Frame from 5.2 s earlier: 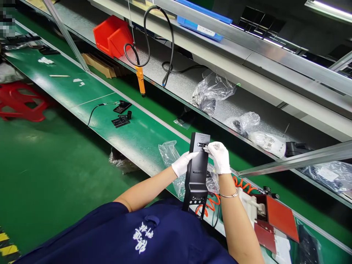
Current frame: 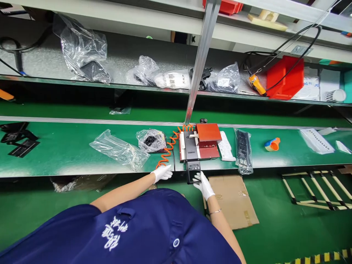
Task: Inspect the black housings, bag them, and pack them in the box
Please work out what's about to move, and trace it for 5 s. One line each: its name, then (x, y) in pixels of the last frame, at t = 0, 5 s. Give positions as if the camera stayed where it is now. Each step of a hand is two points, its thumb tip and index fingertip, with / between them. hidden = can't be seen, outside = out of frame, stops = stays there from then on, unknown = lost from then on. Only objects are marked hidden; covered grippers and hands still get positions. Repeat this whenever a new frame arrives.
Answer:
long black plastic housing: (192, 155) (197, 169)
left hand: (173, 164)/(172, 171) (128, 134)/(128, 134)
right hand: (201, 171)/(198, 174) (204, 186)/(200, 187)

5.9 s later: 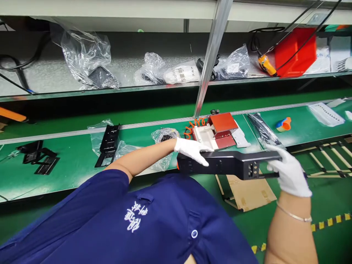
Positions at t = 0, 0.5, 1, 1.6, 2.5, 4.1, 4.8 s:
long black plastic housing: (228, 164) (180, 112) (168, 105) (156, 91) (171, 122) (199, 140) (184, 134)
left hand: (205, 164)/(209, 155) (176, 111)/(175, 116) (161, 106)/(162, 113) (154, 103)/(154, 111) (168, 102)/(184, 117) (181, 150)/(186, 152) (171, 147)/(169, 144)
right hand: (266, 162)/(262, 146) (188, 145)/(196, 133) (186, 142)/(192, 130) (180, 144)/(181, 140) (171, 151)/(171, 151) (197, 154)/(195, 148) (183, 119)/(191, 104)

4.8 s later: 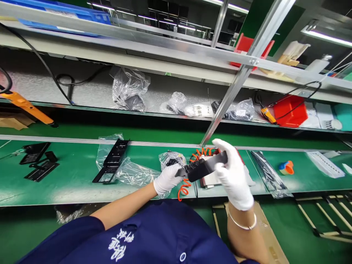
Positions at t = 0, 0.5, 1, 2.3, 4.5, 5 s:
long black plastic housing: (201, 167) (191, 173) (183, 185) (195, 166) (205, 166) (213, 167)
left hand: (181, 175)/(180, 172) (172, 175)/(172, 173) (157, 188)/(158, 185) (196, 158)/(200, 145) (172, 190)/(173, 185) unknown
right hand: (214, 159)/(217, 145) (196, 165)/(204, 171) (194, 174)/(198, 190) (194, 172)/(199, 171) (228, 183)/(228, 182) (246, 192)/(247, 188)

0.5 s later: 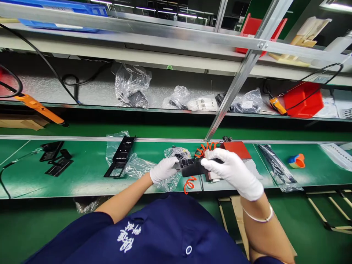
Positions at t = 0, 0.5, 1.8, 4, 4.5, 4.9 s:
long black plastic housing: (195, 167) (188, 179) (199, 160) (210, 160) (218, 161) (213, 159)
left hand: (177, 169)/(177, 168) (163, 182)/(164, 179) (200, 152)/(204, 139) (177, 184)/(178, 179) unknown
right hand: (200, 159)/(209, 165) (199, 168)/(202, 184) (198, 166)/(203, 165) (233, 177)/(233, 176) (252, 186)/(253, 182) (255, 187)/(253, 182)

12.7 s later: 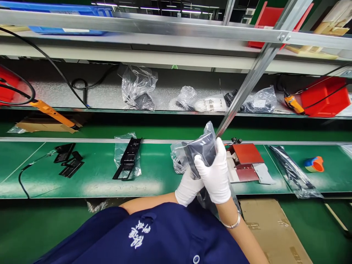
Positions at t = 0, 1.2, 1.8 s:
long black plastic housing: (202, 158) (198, 169) (193, 167)
clear plastic bag: (205, 161) (198, 171) (195, 174)
left hand: (219, 175)/(208, 157) (202, 171)/(199, 160) (187, 157)/(190, 153)
right hand: (197, 156)/(215, 141) (205, 151)/(209, 140) (232, 185)/(236, 176)

